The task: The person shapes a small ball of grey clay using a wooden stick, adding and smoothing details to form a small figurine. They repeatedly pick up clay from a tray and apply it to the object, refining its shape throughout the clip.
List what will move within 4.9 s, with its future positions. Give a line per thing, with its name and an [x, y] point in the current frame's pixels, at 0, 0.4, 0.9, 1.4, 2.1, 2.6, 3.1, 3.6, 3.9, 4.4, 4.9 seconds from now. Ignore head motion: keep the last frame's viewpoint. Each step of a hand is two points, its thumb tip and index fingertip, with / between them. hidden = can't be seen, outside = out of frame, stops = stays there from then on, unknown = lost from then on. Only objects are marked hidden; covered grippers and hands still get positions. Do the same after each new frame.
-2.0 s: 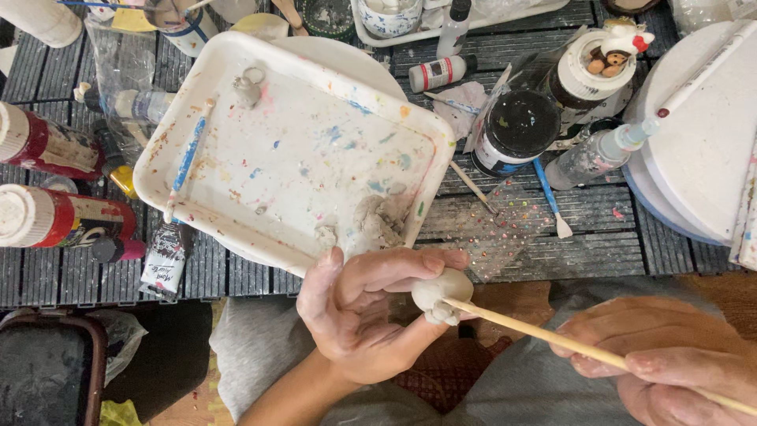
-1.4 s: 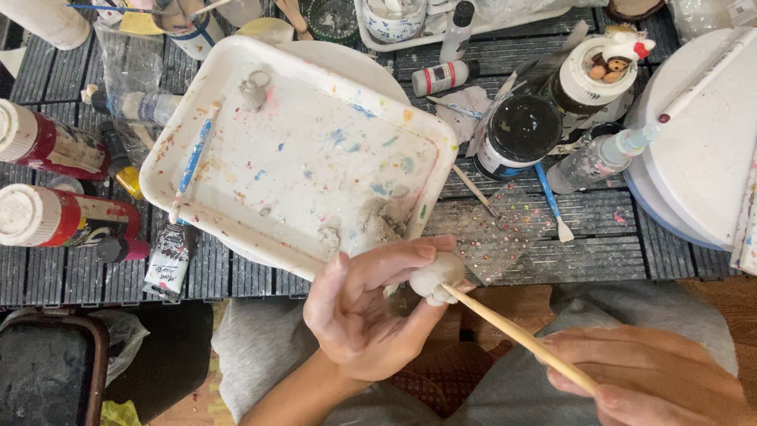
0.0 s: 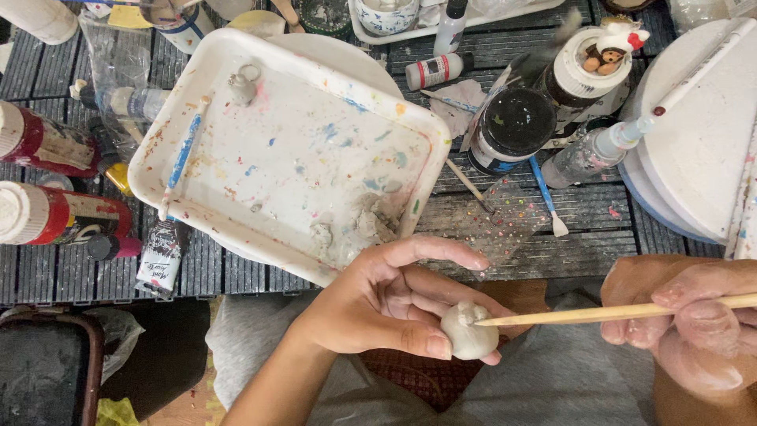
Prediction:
grey clay figurine: [470, 330] [472, 326] [474, 329] [476, 330] [470, 327] [468, 312] [468, 311] [465, 314] [464, 307] [469, 313] [468, 314]
wooden sculpting knife: [621, 312] [623, 313] [622, 297] [622, 312] [625, 328] [615, 329] [615, 303] [563, 265] [581, 269] [608, 306] [608, 277]
left hand: [440, 349]/[477, 261] [447, 343]/[472, 291] [453, 346]/[476, 298] [456, 352]/[483, 288] [462, 367]/[491, 266] [477, 361]/[484, 262] [483, 361]/[480, 257] [479, 363]/[477, 257] [476, 346]/[468, 247] [478, 356]/[466, 253] [476, 353]/[463, 253]
right hand: [706, 312]/[667, 300] [718, 313]/[678, 300] [722, 290]/[678, 284] [731, 309]/[676, 293] [708, 332]/[677, 321] [693, 345]/[671, 332] [696, 293]/[658, 291] [613, 222]/[590, 236] [638, 224]/[615, 239] [684, 298]/[636, 290] [676, 241]/[637, 267]

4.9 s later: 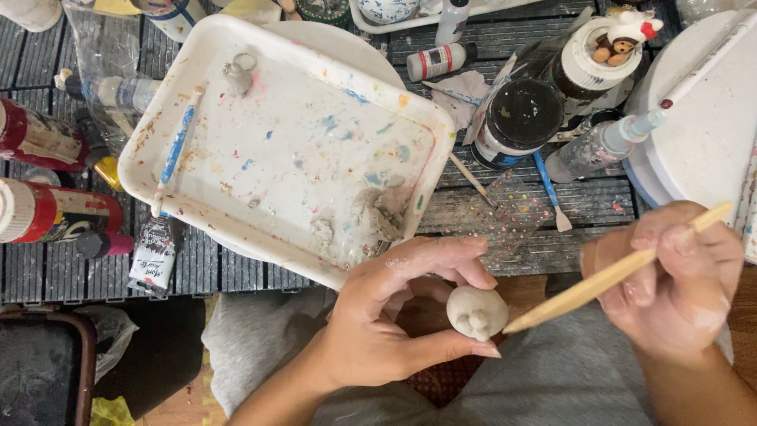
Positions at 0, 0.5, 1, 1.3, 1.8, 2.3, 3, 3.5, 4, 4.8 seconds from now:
grey clay figurine: [477, 312] [479, 292] [452, 255] [444, 252] [457, 257] [458, 261] [461, 267] [465, 273] [467, 282] [474, 293]
wooden sculpting knife: [615, 273] [627, 295] [589, 232] [611, 238] [624, 274] [600, 278] [609, 299] [605, 276] [612, 286] [621, 336]
left hand: [485, 351]/[472, 251] [484, 329]/[464, 234] [475, 287]/[413, 185] [469, 272]/[407, 192] [462, 296]/[413, 186] [460, 296]/[416, 190] [462, 302]/[415, 185] [463, 308]/[421, 188] [463, 316]/[430, 190] [464, 327]/[441, 191]
right hand: [685, 237]/[645, 263] [699, 256]/[663, 270] [654, 188]/[625, 219] [683, 219]/[644, 240] [706, 263]/[657, 273] [666, 264]/[635, 275] [692, 304]/[653, 292] [687, 252]/[641, 265] [687, 268]/[646, 275] [712, 358]/[654, 335]

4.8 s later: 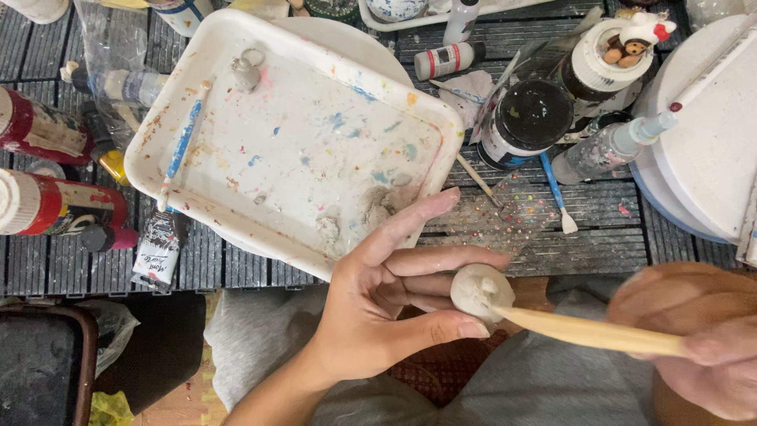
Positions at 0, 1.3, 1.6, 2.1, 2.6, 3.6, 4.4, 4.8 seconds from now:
grey clay figurine: [481, 293] [459, 281] [461, 291] [463, 296] [459, 296] [471, 301] [478, 317] [478, 317]
wooden sculpting knife: [627, 340] [619, 304] [613, 325] [614, 329] [613, 331] [637, 317] [631, 307] [628, 311]
left hand: [471, 327]/[449, 191] [473, 298]/[470, 253] [470, 305]/[464, 276] [476, 312]/[466, 283] [471, 316]/[462, 285] [467, 347]/[490, 260] [473, 362]/[496, 280] [473, 363]/[497, 280]
right hand: [720, 363]/[661, 340] [676, 314]/[641, 300] [660, 343]/[642, 331] [664, 341]/[642, 328] [668, 349]/[634, 323] [704, 325]/[680, 322] [708, 303]/[655, 301] [697, 310]/[646, 309]

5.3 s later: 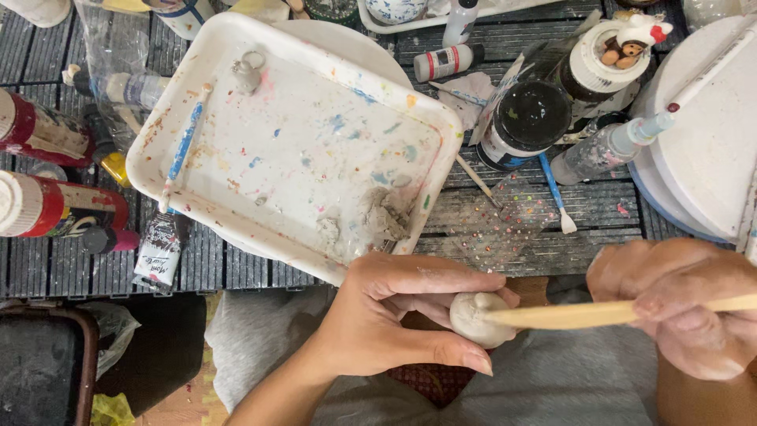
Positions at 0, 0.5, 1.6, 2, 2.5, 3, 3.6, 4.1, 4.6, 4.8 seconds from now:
grey clay figurine: [480, 318] [478, 338] [485, 347] [485, 349] [483, 344] [483, 340] [479, 328] [478, 323] [458, 341] [460, 341]
wooden sculpting knife: [625, 312] [631, 317] [641, 324] [635, 322] [628, 337] [628, 325] [633, 310] [628, 305] [609, 371] [639, 375]
left hand: [476, 364]/[498, 278] [461, 371]/[500, 303] [473, 390]/[502, 315] [475, 398]/[501, 325] [473, 389]/[494, 318] [472, 387]/[489, 314] [483, 380]/[485, 311] [485, 370]/[482, 310] [462, 361]/[448, 317] [470, 364]/[448, 317]
right hand: [692, 317]/[648, 310] [712, 317]/[665, 312] [746, 306]/[684, 325] [728, 320]/[664, 322] [725, 344]/[658, 341] [715, 328]/[654, 321] [726, 295]/[654, 295] [692, 299]/[644, 288] [661, 385]/[645, 363] [705, 379]/[682, 362]

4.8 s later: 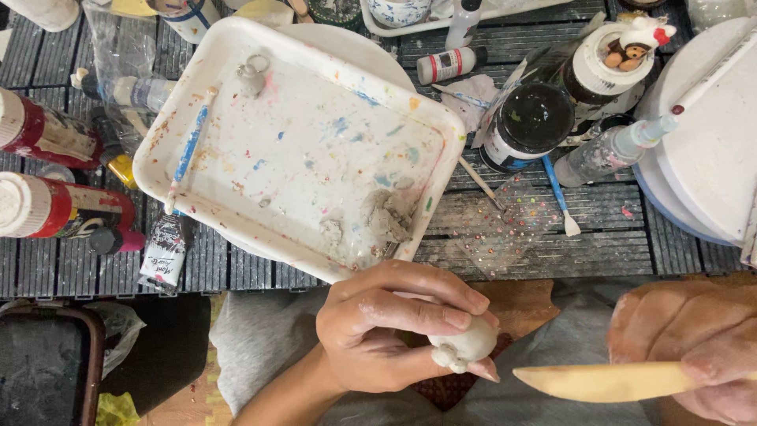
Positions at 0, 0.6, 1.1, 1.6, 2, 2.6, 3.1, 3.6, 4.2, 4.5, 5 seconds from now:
grey clay figurine: [464, 344] [470, 344] [484, 354] [480, 349] [485, 352] [488, 353] [482, 345] [481, 352] [487, 352] [485, 344] [463, 251]
wooden sculpting knife: [645, 380] [615, 374] [623, 371] [631, 374] [623, 372] [626, 370] [637, 361] [632, 341] [641, 320] [627, 323] [616, 257]
left hand: [473, 367]/[451, 321] [473, 362]/[463, 322] [485, 366]/[481, 339] [483, 363]/[477, 334] [485, 365]/[486, 332] [488, 364]/[492, 336] [483, 395]/[481, 311] [467, 403]/[490, 324] [473, 404]/[501, 317] [476, 392]/[493, 312] [469, 304]/[463, 227]
right hand: [712, 385]/[689, 367] [674, 392]/[644, 366] [686, 381]/[652, 358] [699, 382]/[668, 356] [706, 394]/[658, 360] [716, 383]/[665, 359] [746, 358]/[683, 347] [727, 349]/[657, 324] [726, 320]/[657, 302] [702, 331]/[631, 308] [667, 260]/[625, 238]

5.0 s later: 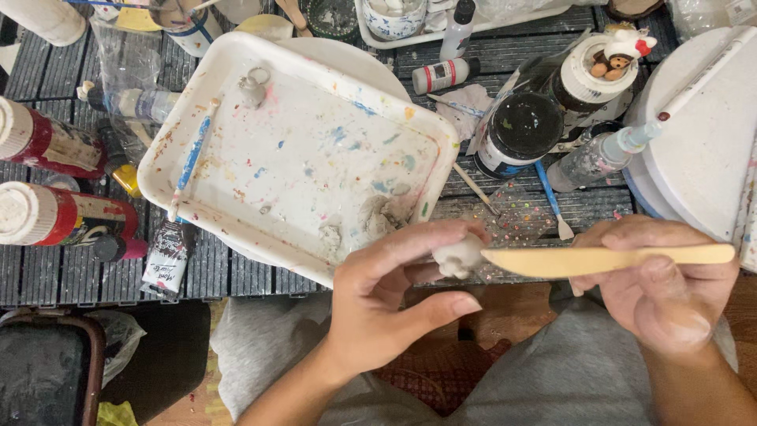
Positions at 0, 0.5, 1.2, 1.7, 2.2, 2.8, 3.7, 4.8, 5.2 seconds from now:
grey clay figurine: [458, 254] [468, 280] [476, 302] [470, 297] [463, 277] [466, 286] [449, 252] [432, 255] [427, 261]
wooden sculpting knife: [608, 259] [610, 298] [595, 289] [603, 304] [621, 303] [588, 320] [561, 332] [604, 337] [602, 329]
left hand: [464, 306]/[458, 231] [445, 299]/[461, 266] [448, 319]/[470, 291] [443, 314]/[462, 287] [430, 242]/[471, 245] [441, 253]/[475, 256] [431, 251]/[450, 219] [423, 282]/[425, 229] [393, 260]/[434, 230]
right hand: [657, 261]/[617, 241] [657, 299]/[619, 286] [640, 278]/[600, 270] [649, 297]/[614, 290] [662, 323]/[640, 301] [597, 368]/[588, 325] [569, 384]/[576, 343] [619, 362]/[614, 334] [629, 352]/[622, 310]

